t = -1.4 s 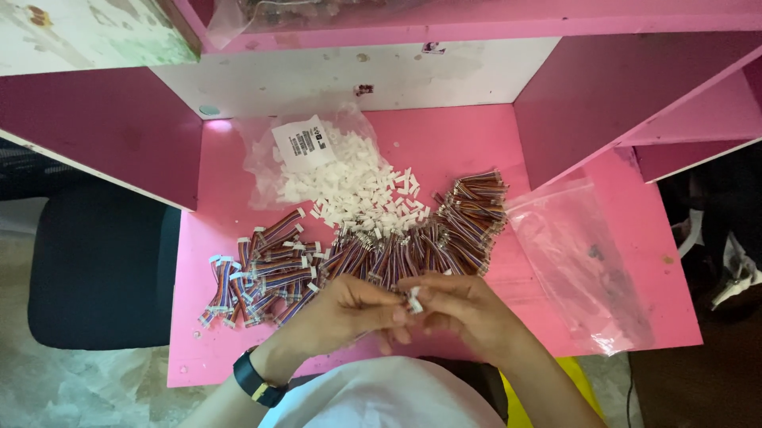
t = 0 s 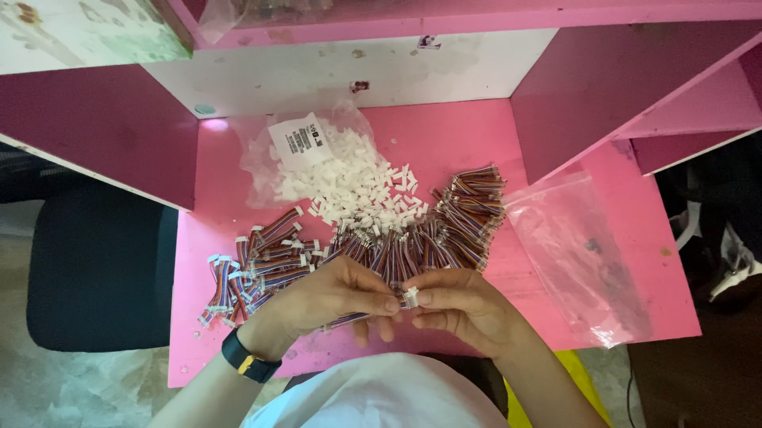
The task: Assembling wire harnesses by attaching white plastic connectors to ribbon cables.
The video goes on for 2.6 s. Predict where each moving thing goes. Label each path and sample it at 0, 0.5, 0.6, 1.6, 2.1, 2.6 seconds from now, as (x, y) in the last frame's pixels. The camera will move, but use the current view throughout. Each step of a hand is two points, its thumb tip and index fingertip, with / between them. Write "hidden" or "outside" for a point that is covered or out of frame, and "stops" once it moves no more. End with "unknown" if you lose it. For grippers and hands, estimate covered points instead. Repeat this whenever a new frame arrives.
white plastic connector: (412, 297) (408, 294) (408, 295) (405, 293) (396, 288) (395, 296)
multicolored ribbon cable: (361, 313) (360, 311) (360, 312) (383, 292) (382, 289) (382, 296)
left hand: (394, 309)/(397, 320) (391, 307)/(395, 318) (390, 309)/(394, 318) (388, 303)/(395, 310) (386, 302)/(387, 314) (382, 302)/(382, 316)
right hand: (428, 300)/(410, 285) (424, 295)/(407, 282) (425, 297)/(408, 282) (416, 296)/(403, 287) (401, 300)/(396, 290) (398, 305)/(393, 294)

